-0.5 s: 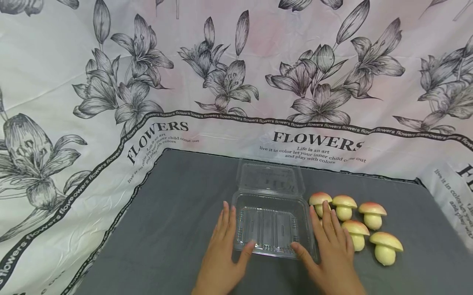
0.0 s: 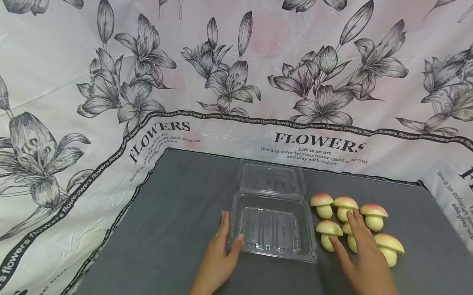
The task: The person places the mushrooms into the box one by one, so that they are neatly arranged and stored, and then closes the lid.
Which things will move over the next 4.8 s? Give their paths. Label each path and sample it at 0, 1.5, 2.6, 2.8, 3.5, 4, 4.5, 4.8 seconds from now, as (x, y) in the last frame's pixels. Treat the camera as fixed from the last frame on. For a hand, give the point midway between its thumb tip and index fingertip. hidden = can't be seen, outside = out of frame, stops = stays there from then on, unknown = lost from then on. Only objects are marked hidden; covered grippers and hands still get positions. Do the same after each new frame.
yellow mushroom with reddish cap: (389, 248) (389, 250) (366, 226) (347, 219) (286, 213) (262, 214) (251, 213) (249, 213)
right hand: (342, 223) (391, 248) (368, 225) (349, 220) (290, 214) (266, 214) (255, 213) (253, 213)

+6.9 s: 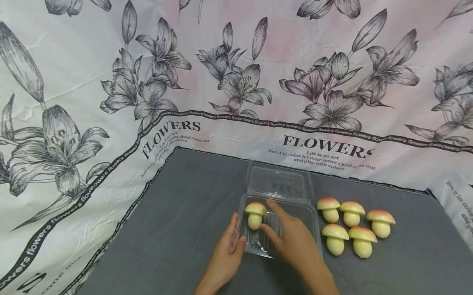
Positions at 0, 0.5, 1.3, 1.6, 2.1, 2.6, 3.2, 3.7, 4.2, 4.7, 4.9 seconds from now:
right hand: (267, 212) (285, 208) (352, 209) (359, 215) (362, 228) (362, 237) (367, 240) (366, 239) (366, 239) (370, 235) (369, 233)

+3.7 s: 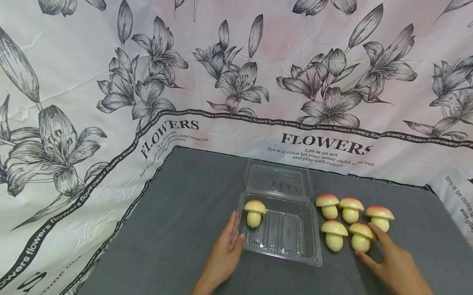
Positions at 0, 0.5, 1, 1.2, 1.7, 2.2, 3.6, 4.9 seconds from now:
yellow mushroom with reddish cap: (361, 237) (362, 237) (365, 232) (364, 229) (355, 221) (338, 219) (291, 219) (277, 219)
right hand: (365, 236) (365, 235) (369, 231) (368, 229) (358, 222) (343, 221) (296, 220) (283, 218)

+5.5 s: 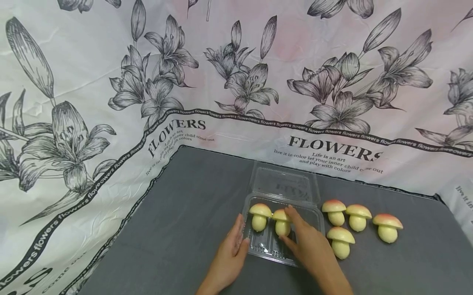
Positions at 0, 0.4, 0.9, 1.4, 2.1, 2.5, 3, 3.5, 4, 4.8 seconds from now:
yellow mushroom with reddish cap: (282, 221) (282, 222) (283, 222) (286, 223) (300, 234) stops
right hand: (286, 222) (285, 222) (286, 223) (287, 220) (299, 218) (315, 212) (334, 216) (337, 229) (340, 240) (342, 241)

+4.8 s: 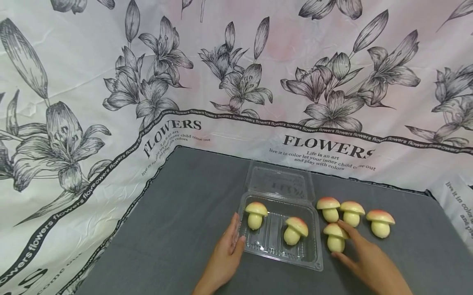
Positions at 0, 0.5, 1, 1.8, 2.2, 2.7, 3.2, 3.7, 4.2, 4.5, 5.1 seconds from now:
yellow mushroom with reddish cap: (336, 237) (337, 236) (339, 235) (336, 227) (330, 225) (326, 221) (315, 219) (298, 218) (287, 218) (283, 217) (279, 216)
right hand: (336, 236) (338, 236) (342, 235) (338, 227) (332, 224) (329, 221) (318, 218) (303, 217) (291, 218) (287, 218) (283, 217)

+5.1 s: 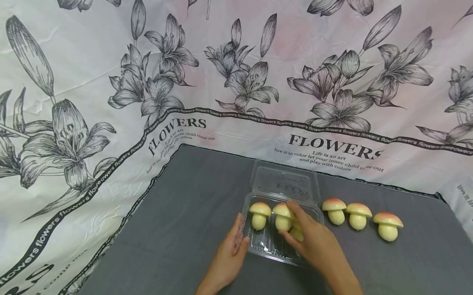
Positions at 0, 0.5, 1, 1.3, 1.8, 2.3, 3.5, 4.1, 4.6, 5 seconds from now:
right hand: (288, 218) (286, 218) (286, 218) (285, 219) (284, 219) (284, 218) (341, 200) (371, 208) (384, 220) (386, 222)

